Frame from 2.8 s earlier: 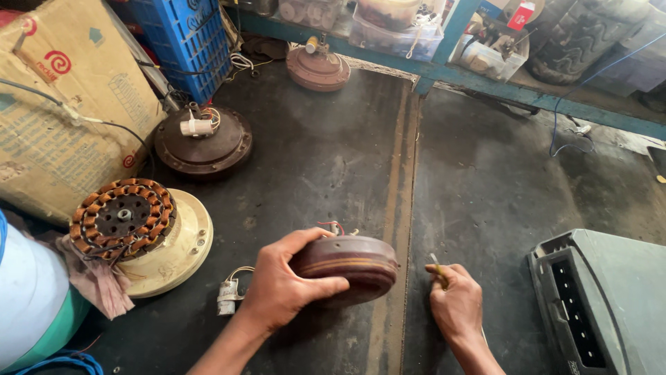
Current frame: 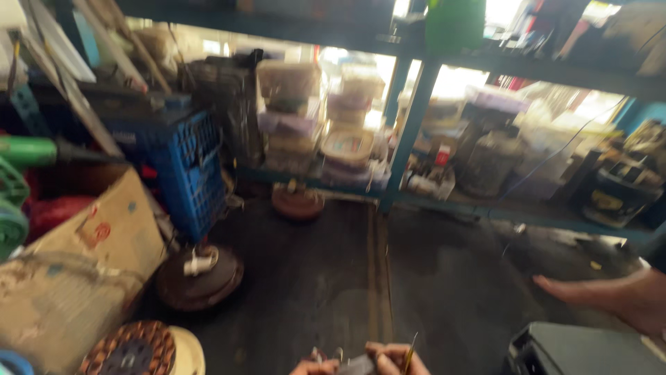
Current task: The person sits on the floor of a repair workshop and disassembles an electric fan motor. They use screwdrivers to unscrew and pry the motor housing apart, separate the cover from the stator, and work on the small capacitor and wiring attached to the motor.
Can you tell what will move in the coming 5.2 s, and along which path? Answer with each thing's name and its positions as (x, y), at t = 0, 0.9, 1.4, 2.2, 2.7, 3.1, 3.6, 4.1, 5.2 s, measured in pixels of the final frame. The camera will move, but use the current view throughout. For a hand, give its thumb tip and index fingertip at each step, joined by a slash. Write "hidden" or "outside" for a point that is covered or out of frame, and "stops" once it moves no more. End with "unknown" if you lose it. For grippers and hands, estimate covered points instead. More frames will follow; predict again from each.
brown fan motor housing: (356, 368) outside outside outside outside outside outside outside outside
small yellow screwdriver: (409, 357) (393, 372) (390, 374) outside outside outside outside outside outside
right hand: (379, 351)/(378, 349) outside/(360, 371) (363, 374)/(359, 366) (365, 373)/(365, 364) outside/(367, 366) outside/(364, 370) outside/(366, 372) outside/(375, 371) outside

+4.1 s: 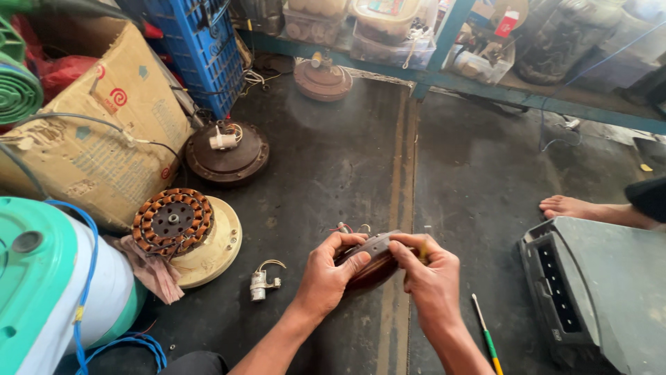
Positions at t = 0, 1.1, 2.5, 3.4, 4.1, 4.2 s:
small yellow screwdriver: (418, 253) (416, 256) (394, 263) (397, 268) (396, 270) (392, 272)
left hand: (367, 255)/(365, 243) (391, 285)/(362, 252) (385, 281)/(361, 247) stops
right hand: (394, 246)/(391, 240) (384, 257)/(382, 249) (376, 254)/(384, 248) stops

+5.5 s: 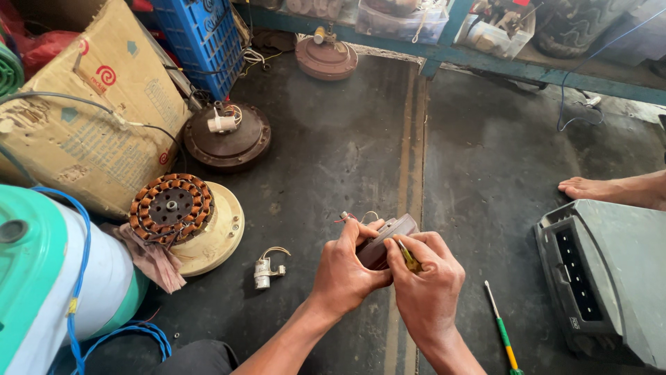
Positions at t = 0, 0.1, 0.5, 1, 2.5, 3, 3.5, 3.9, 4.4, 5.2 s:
brown fan motor housing: (385, 243) (385, 242) (383, 243) (386, 243) (388, 245) (388, 246) (383, 249) (381, 254) (400, 273) (408, 275)
small yellow screwdriver: (409, 257) (408, 257) (407, 256) (423, 255) (427, 260) (425, 259) (431, 268) (438, 273) (458, 324) (466, 330)
left hand: (401, 267)/(372, 233) (401, 266)/(372, 233) (400, 268)/(373, 233) (400, 268)/(372, 233) (404, 272)/(382, 238) (406, 274)/(385, 239) (409, 274)/(388, 236) (417, 283)/(400, 241) (432, 306)/(442, 279) (439, 315)/(451, 282)
right hand: (390, 244)/(396, 234) (390, 243)/(395, 233) (390, 243)/(393, 231) (389, 252)/(403, 231) (440, 284)/(428, 255) (436, 280)/(443, 259) (431, 282)/(435, 264) (454, 303)/(443, 271) (458, 338)/(464, 323) (468, 333)/(468, 320)

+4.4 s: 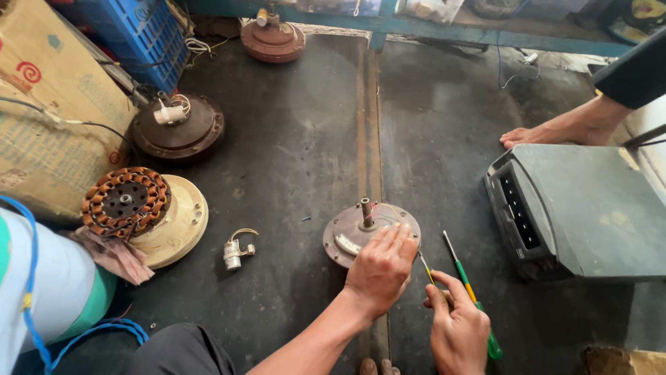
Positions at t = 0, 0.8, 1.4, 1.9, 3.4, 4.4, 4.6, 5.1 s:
brown fan motor housing: (371, 237) (379, 238) (380, 241) (373, 249) (358, 225) stops
small yellow screwdriver: (431, 277) (446, 283) (440, 292) (448, 253) (447, 307) stops
long green and yellow screwdriver: (468, 289) (468, 289) (468, 289) (468, 289) (406, 335) stops
left hand: (405, 263)/(411, 237) (412, 271)/(418, 238) (410, 275)/(418, 242) (391, 285)/(401, 274) (365, 181)/(337, 183) (366, 182)/(340, 186) (366, 181)/(342, 188) (366, 180)/(343, 191)
right hand: (432, 289)/(436, 275) (440, 282)/(439, 272) (427, 295)/(430, 281) (443, 264)/(436, 254) (406, 362)/(412, 338) (405, 360)/(413, 335) (403, 362)/(411, 335) (400, 363)/(409, 335)

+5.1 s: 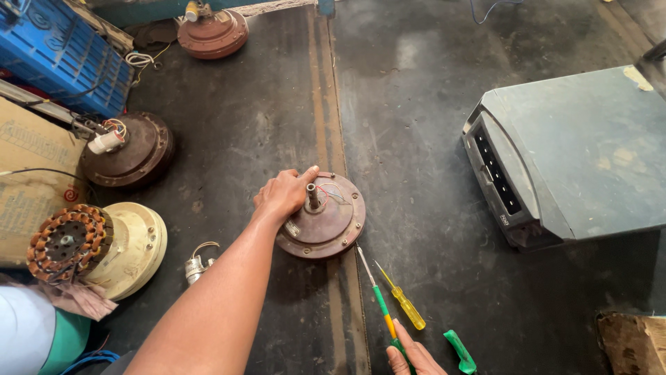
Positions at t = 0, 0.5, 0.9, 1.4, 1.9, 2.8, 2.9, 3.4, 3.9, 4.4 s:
brown fan motor housing: (321, 216) (320, 215) (321, 212) (320, 211) (321, 210) (320, 215) (320, 215) (301, 220) (276, 230) (269, 225)
small yellow screwdriver: (402, 299) (402, 299) (402, 299) (402, 299) (402, 299) (402, 299) (402, 299) (402, 299) (402, 299) (389, 244)
long green and yellow screwdriver: (388, 321) (383, 319) (390, 310) (397, 307) (405, 299) (435, 275) stops
left hand: (315, 168)/(300, 181) (313, 168)/(303, 181) (311, 165)/(303, 178) (311, 164)/(303, 173) (311, 163)/(303, 172) (308, 166)/(303, 180) (307, 166)/(303, 180) (254, 185)/(276, 183) (253, 188)/(272, 195) (244, 179)/(266, 188)
right hand: (390, 350)/(398, 319) (379, 347)/(388, 325) (398, 335)/(386, 318) (402, 327)/(403, 308) (403, 322)/(415, 295) (367, 233)/(358, 250) (366, 233)/(359, 248) (342, 216)/(347, 236) (333, 253)/(327, 242) (398, 260)/(400, 246)

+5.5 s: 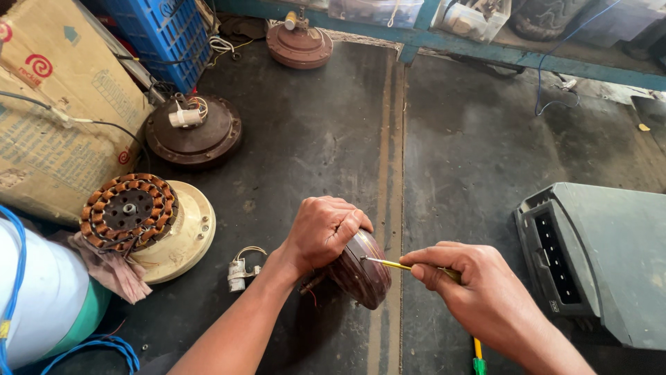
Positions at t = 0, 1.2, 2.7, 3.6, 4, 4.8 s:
small yellow screwdriver: (416, 269) (409, 258) (410, 262) (467, 281) (417, 300) (399, 242)
small dark screw: (363, 258) (366, 259) hidden (405, 297) hidden hidden
left hand: (358, 217)/(363, 230) (363, 217)/(367, 231) (366, 213)/(368, 227) (355, 213)/(359, 223) (346, 215)/(350, 223) (329, 212)/(344, 220)
right hand: (411, 270)/(405, 260) (418, 269)/(398, 252) (374, 260)/(381, 250) (428, 276)/(427, 266) (404, 292)/(406, 288) (405, 161)/(410, 176)

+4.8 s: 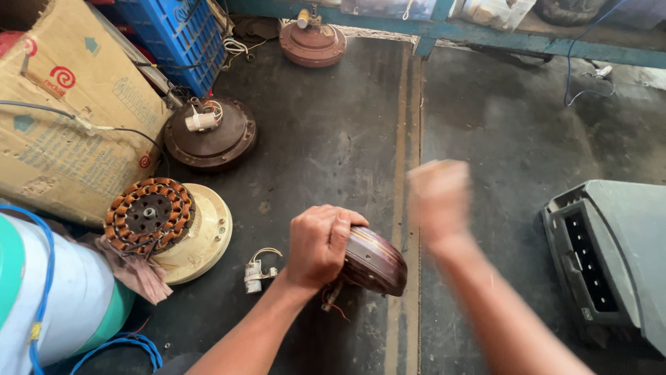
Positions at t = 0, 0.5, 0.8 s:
small yellow screwdriver: (416, 242) (401, 196) (412, 209)
left hand: (343, 215)/(359, 223) (341, 215)/(355, 223) (363, 233)/(358, 219)
right hand: (422, 160)/(428, 175) (390, 185)/(397, 189) (402, 193)/(409, 195)

